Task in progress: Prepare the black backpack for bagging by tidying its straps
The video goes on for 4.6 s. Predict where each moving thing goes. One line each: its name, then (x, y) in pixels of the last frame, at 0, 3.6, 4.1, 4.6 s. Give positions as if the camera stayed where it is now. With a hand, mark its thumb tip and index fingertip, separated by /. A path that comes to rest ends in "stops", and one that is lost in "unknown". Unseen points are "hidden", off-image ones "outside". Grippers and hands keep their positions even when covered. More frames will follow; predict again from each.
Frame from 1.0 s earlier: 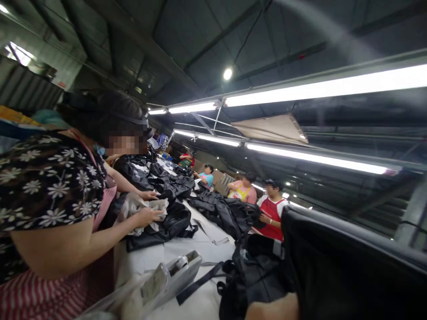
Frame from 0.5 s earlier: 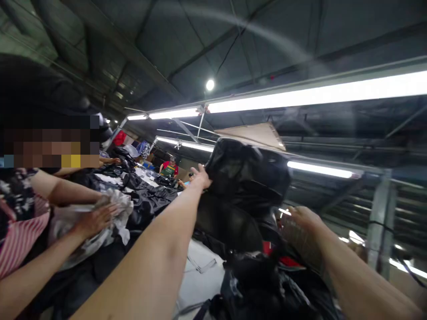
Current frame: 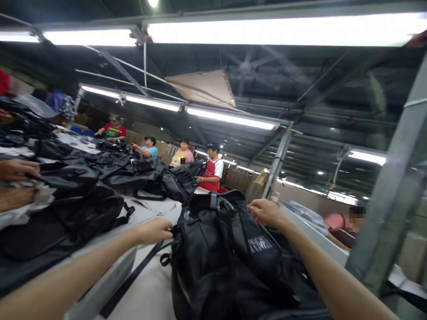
black backpack with printed lettering: (234, 262) (270, 255) stops

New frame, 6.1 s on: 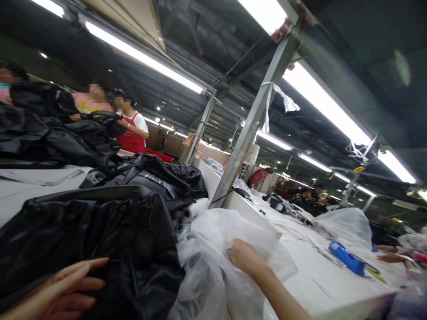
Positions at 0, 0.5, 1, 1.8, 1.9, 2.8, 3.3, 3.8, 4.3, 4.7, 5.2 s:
black backpack with front pockets: hidden hidden (74, 269) (25, 304) (25, 304) (25, 304) (25, 304) (25, 304) (25, 304) (39, 314) (44, 311)
translucent white plastic bag: (230, 258) (240, 255) (222, 267) (139, 270) (120, 266) (142, 282) outside outside outside outside outside
right hand: (231, 252)/(225, 254) (240, 253)/(242, 254) (228, 250)/(223, 247) (240, 241)/(240, 237) (249, 253)/(254, 263) unknown

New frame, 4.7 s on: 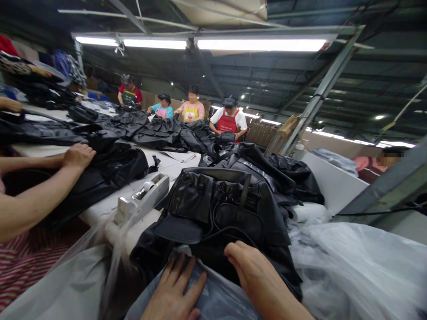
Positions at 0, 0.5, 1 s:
translucent white plastic bag: (200, 293) (208, 296) (212, 300)
right hand: (234, 256)/(228, 265) (231, 254)/(222, 250) (233, 232)/(234, 233)

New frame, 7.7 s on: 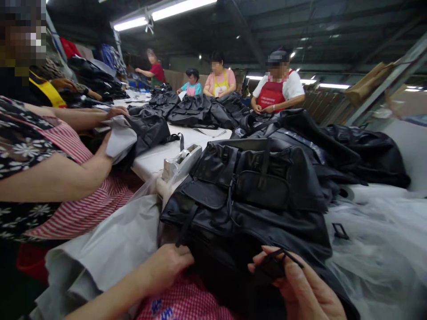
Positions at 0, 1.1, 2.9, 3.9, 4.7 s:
black backpack with front pockets: (247, 218) (245, 193) (243, 165) (240, 160) (244, 161)
left hand: (188, 266)/(191, 270) (201, 215)/(207, 222) (223, 175)/(227, 186) (239, 164)/(234, 176) (242, 162)/(236, 176)
right hand: (281, 264)/(265, 250) (253, 166)/(246, 170) (251, 153)/(244, 160) (246, 155)/(238, 153) (252, 153)/(239, 151)

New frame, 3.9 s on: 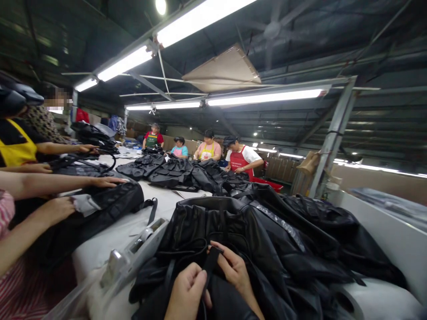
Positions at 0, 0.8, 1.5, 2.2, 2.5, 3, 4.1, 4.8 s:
black backpack with front pockets: (210, 258) (214, 262) (215, 273) (216, 275) (215, 270) (220, 274) (215, 283) (214, 282)
left hand: (208, 267)/(203, 286) (210, 267)/(205, 288) (210, 265)/(207, 289) (205, 281)/(208, 276) (196, 284)/(192, 292) (190, 302)/(196, 308) outside (183, 299)/(180, 299)
right hand: (216, 253)/(209, 243) (221, 252)/(210, 242) (222, 253)/(209, 250) (215, 271)/(206, 262) (211, 262)/(213, 280) (198, 276)/(191, 269) (186, 311)/(193, 291) (183, 300)/(190, 293)

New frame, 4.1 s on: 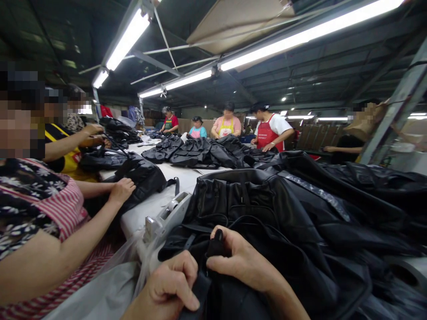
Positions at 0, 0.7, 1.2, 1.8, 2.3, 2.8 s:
black backpack with front pockets: (237, 244) (237, 243) (234, 238) (226, 235) (225, 242) (223, 250)
left hand: (198, 298)/(195, 317) (207, 255)/(204, 255) (212, 269)/(217, 274) (202, 267)/(209, 279) (208, 294)/(219, 302) (214, 304)/(219, 271)
right hand: (211, 264)/(215, 249) (206, 256)/(213, 251) (211, 240)/(219, 247) (216, 254)/(210, 247) unknown

